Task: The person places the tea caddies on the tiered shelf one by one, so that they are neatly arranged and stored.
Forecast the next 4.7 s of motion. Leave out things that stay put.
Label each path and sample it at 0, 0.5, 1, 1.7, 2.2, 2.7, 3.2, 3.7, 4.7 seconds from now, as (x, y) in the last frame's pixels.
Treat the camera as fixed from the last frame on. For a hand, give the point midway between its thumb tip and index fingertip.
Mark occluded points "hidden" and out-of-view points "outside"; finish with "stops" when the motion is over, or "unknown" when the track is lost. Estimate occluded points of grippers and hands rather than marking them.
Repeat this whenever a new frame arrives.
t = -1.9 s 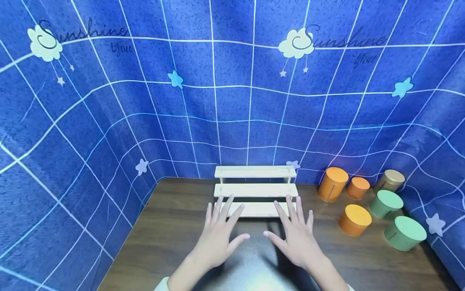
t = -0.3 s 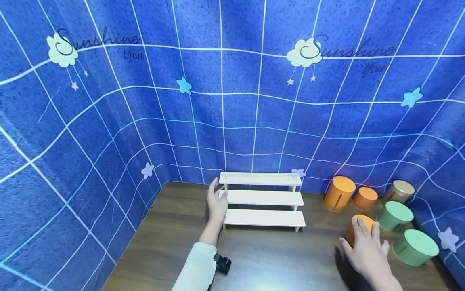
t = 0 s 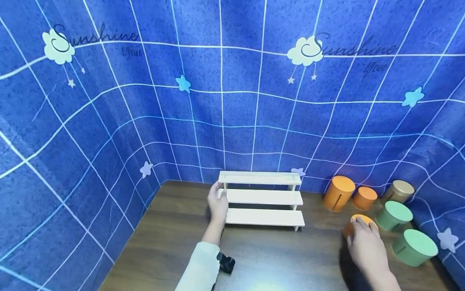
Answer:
short orange tea caddy: (359, 227) (358, 227) (357, 226) (333, 220) (316, 212) (299, 210) (278, 202) (268, 191) (256, 180)
right hand: (346, 229) (346, 228) (347, 226) (327, 210) (313, 204) (294, 204) (273, 196) (263, 186) (245, 176)

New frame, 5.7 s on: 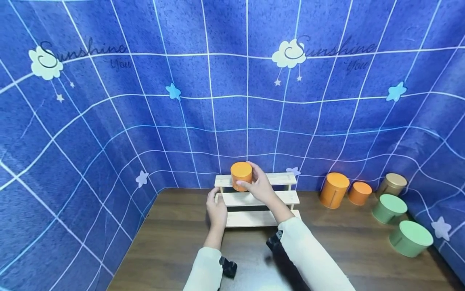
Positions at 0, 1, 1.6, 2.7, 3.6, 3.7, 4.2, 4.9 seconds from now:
short orange tea caddy: (242, 176) (234, 173) (231, 171) stops
right hand: (238, 172) (233, 176) (231, 176) (232, 177) (237, 181) (237, 181) (249, 190) (301, 180)

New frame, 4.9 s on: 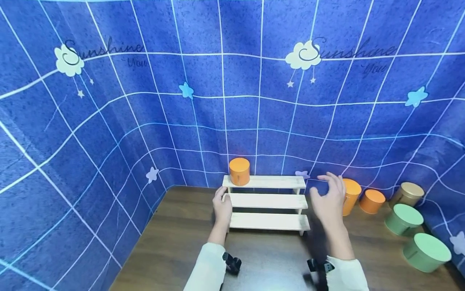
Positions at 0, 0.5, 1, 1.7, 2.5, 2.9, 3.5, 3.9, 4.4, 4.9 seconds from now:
tall orange tea caddy: (349, 196) (349, 196) (349, 196) (343, 194) (344, 193) (343, 189) (335, 183) (327, 180) (318, 179) (298, 180)
right hand: (311, 184) (331, 183) (345, 190) (344, 195) (344, 192) (343, 187) (335, 180) (325, 178) (316, 176) (296, 180)

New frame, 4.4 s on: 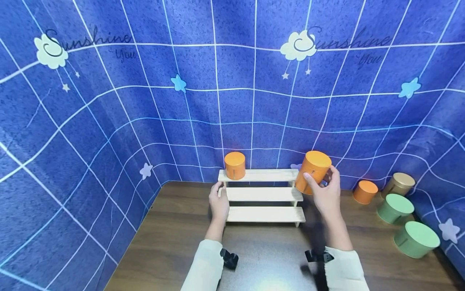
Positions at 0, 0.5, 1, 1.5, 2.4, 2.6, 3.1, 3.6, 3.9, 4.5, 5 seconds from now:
tall orange tea caddy: (313, 172) (294, 174) (285, 175) (275, 173) (262, 162) (260, 161) stops
right hand: (311, 170) (291, 174) (282, 175) (271, 173) (258, 166) stops

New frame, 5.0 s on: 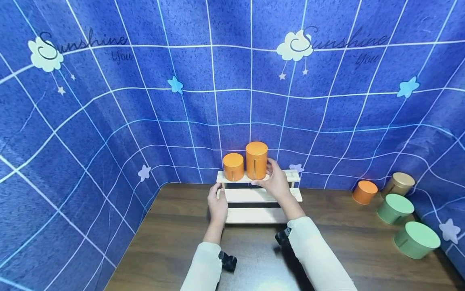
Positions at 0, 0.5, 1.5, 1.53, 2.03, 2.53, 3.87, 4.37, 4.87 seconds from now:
wide green tea caddy: (417, 240) (417, 240) (417, 240) (417, 240) (417, 240) (417, 240) (417, 240) (411, 241) (405, 235)
right hand: (255, 170) (255, 169) (282, 172) (284, 173) (302, 180) (332, 184) (407, 223) (407, 231) (405, 224)

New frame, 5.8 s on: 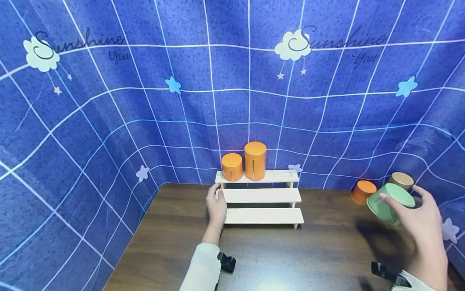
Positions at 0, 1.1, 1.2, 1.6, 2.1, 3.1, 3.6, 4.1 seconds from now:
wide green tea caddy: (390, 204) (382, 203) (379, 202) (371, 202) (356, 196) (335, 189) (329, 187) (322, 185)
right hand: (397, 191) (382, 190) (379, 190) (366, 191) (349, 190) (328, 185) (324, 184) (319, 180)

